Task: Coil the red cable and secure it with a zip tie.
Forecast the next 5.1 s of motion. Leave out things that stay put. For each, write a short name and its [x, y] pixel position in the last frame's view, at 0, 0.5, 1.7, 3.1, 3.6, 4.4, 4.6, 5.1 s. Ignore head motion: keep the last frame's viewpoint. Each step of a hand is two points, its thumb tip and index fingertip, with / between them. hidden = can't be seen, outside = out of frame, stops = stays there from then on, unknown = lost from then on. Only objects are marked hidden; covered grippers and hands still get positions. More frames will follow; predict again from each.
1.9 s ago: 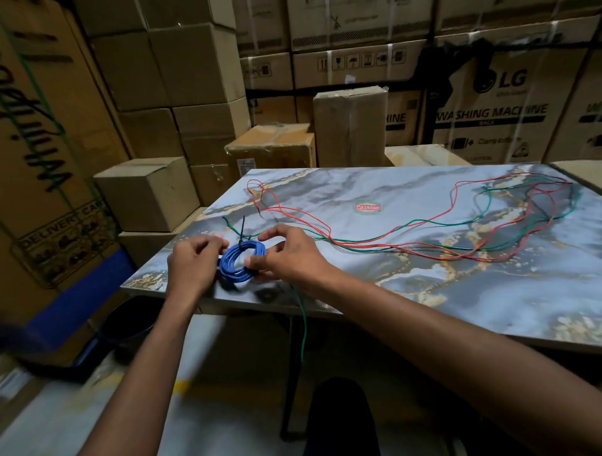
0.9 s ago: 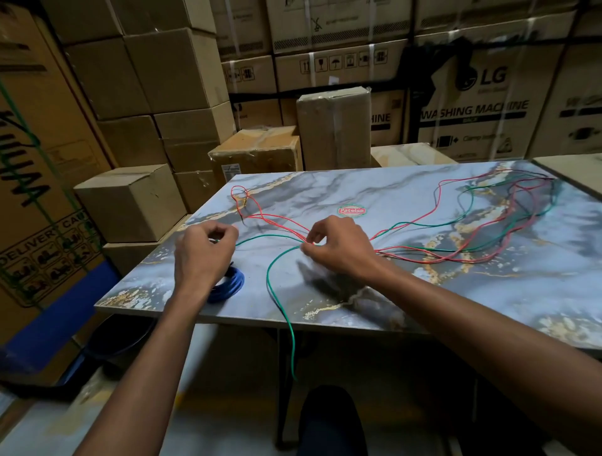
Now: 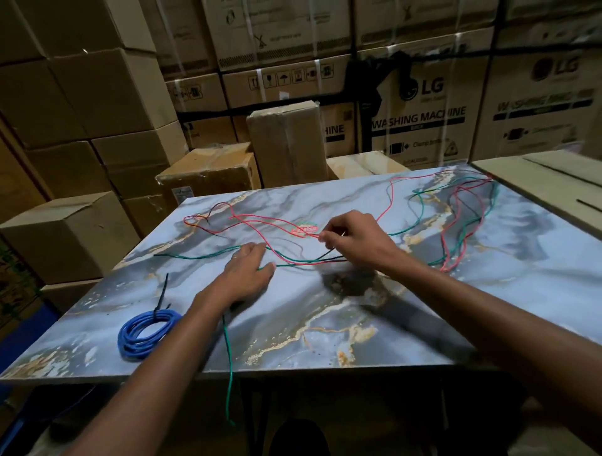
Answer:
red cable: [343, 235] [368, 222] [376, 223] [393, 248] [387, 233] [372, 224] [368, 211] [364, 213]
left hand: [276, 263]/[262, 248] [271, 245]/[272, 247] [305, 197]/[316, 180] [368, 215]/[363, 244] [384, 240]/[386, 238] [376, 219]/[374, 220] [362, 207]/[363, 209] [345, 229]/[345, 219]
right hand: [322, 232]/[324, 241] [388, 178]/[377, 186] [375, 175]/[367, 183] [427, 234]/[431, 230] [441, 177]/[436, 176] [424, 188]/[422, 192] [399, 194]/[402, 177] [434, 156]/[428, 165]

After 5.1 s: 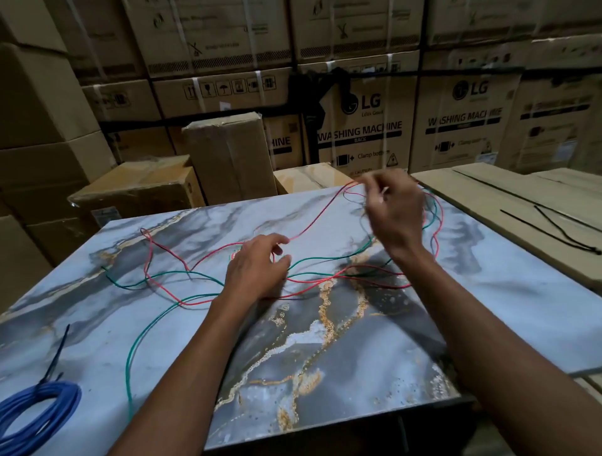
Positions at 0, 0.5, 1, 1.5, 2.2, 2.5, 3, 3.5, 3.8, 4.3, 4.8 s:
red cable: [306, 235] [297, 230] [303, 234] [303, 232] [305, 248] [292, 244] [283, 247] [298, 245] [299, 245] [302, 245] [271, 247]
left hand: [288, 253]/[287, 242] [255, 219]/[250, 188] [297, 228]/[287, 245] [284, 215]/[281, 230] [282, 211]/[302, 197] [230, 196]/[251, 184] [253, 208]/[273, 211] [295, 226]/[312, 239] [303, 234]/[295, 249] [289, 219]/[281, 231] [241, 214]/[228, 210]
right hand: [371, 174]/[367, 183] [334, 204]/[336, 214] [323, 207]/[318, 197] [328, 207]/[322, 209] [303, 226]/[297, 229] [296, 249]/[286, 243] [295, 246]/[292, 248] [309, 212]/[306, 214] [310, 213]/[303, 220] [315, 206]/[319, 210] [318, 221]/[305, 209]

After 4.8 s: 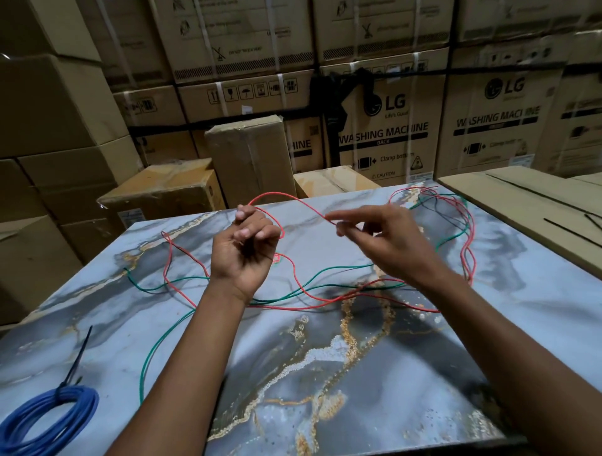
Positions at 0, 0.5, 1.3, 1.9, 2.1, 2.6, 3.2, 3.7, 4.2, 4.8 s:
red cable: [292, 256] [295, 263] [290, 260] [305, 266] [316, 260] [321, 263] [300, 247] [277, 245] [298, 266] [329, 264]
left hand: [261, 220]/[247, 216] [256, 217]/[253, 218] [246, 217]/[236, 214] [305, 228]/[319, 253] [306, 231]/[306, 255] [299, 224]/[288, 245] [271, 216]/[264, 225] [233, 225]/[231, 222] [288, 221]/[306, 235] [312, 227]/[303, 250]
right hand: [341, 228]/[328, 216] [312, 274]/[300, 265] [317, 276]/[300, 267] [316, 247]/[316, 238] [329, 223]/[329, 214] [323, 239]/[313, 233] [352, 218]/[348, 215] [341, 237]/[330, 231] [313, 248]/[308, 244] [332, 221]/[322, 218]

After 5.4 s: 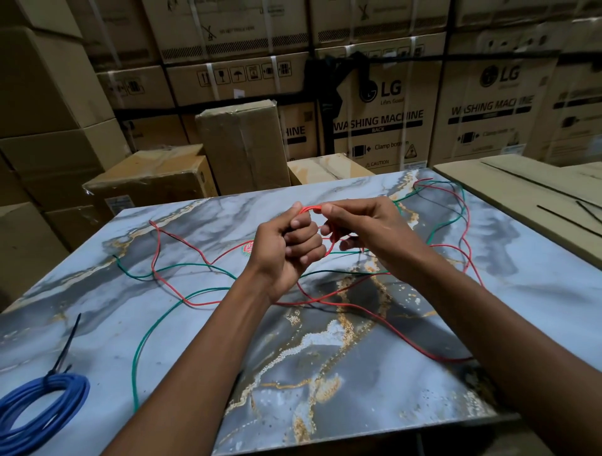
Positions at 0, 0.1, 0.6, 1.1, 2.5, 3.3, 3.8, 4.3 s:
red cable: [327, 244] [322, 242] [292, 228] [251, 227] [313, 236] [325, 237] [318, 236] [311, 241]
left hand: [301, 206]/[295, 228] [294, 205]/[289, 227] [257, 194]/[252, 210] [221, 208]/[216, 210] [294, 201]/[285, 229] [303, 214]/[305, 225] [290, 217]/[284, 224] [290, 216]/[282, 228]
right hand: [328, 209]/[318, 212] [331, 207]/[321, 209] [351, 195]/[344, 188] [328, 243]/[313, 236] [328, 212]/[317, 209] [325, 213]/[317, 225] [339, 216]/[335, 216] [389, 181]/[387, 154]

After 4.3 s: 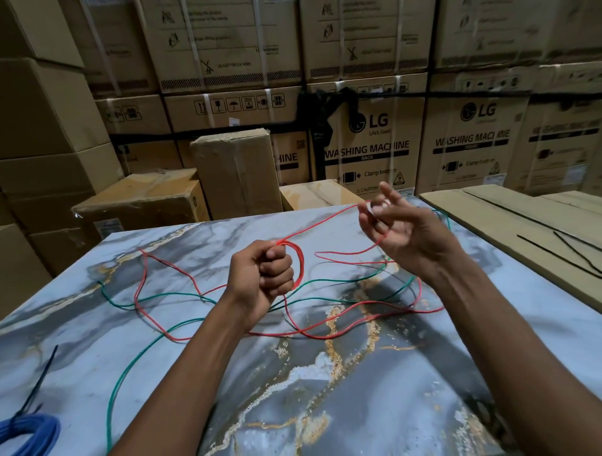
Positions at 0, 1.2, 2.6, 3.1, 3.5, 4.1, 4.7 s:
red cable: [299, 271] [301, 268] [264, 273] [310, 285] [305, 280] [295, 275] [247, 257]
left hand: [279, 246]/[270, 258] [278, 238]/[270, 251] [239, 226]/[255, 232] [299, 254]/[296, 273] [277, 239]/[274, 256] [265, 236]/[265, 254] [217, 247]/[209, 249]
right hand: [375, 214]/[373, 187] [320, 271]/[303, 229] [283, 290]/[278, 291] [310, 246]/[314, 247] [302, 259]/[295, 267] [330, 229]/[323, 237] [358, 226]/[355, 226]

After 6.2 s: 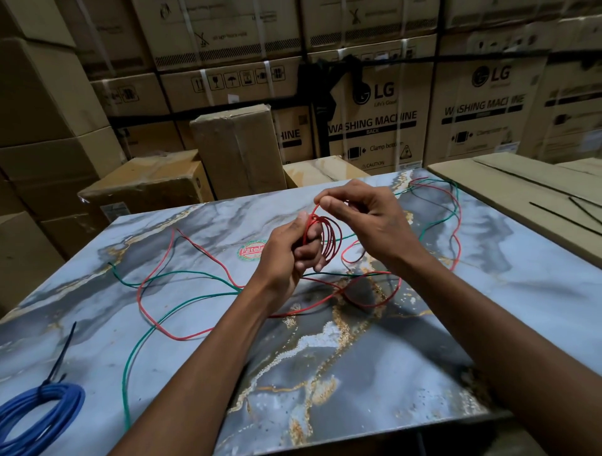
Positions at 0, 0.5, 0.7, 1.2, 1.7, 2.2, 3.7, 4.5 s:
red cable: [325, 244] [315, 246] [309, 243] [307, 242] [311, 244] [296, 242] [305, 244] [295, 232]
left hand: [305, 211]/[313, 237] [289, 214]/[283, 237] [277, 210]/[272, 232] [278, 213]/[274, 232] [286, 212]/[289, 234] [269, 211]/[263, 230] [291, 213]/[309, 237] [264, 205]/[259, 227]
right hand: [326, 201]/[318, 200] [315, 206]/[310, 233] [308, 219]/[300, 234] [309, 232]/[304, 223] [315, 228]/[303, 217] [349, 191]/[340, 199] [311, 224]/[306, 221] [379, 168]/[415, 206]

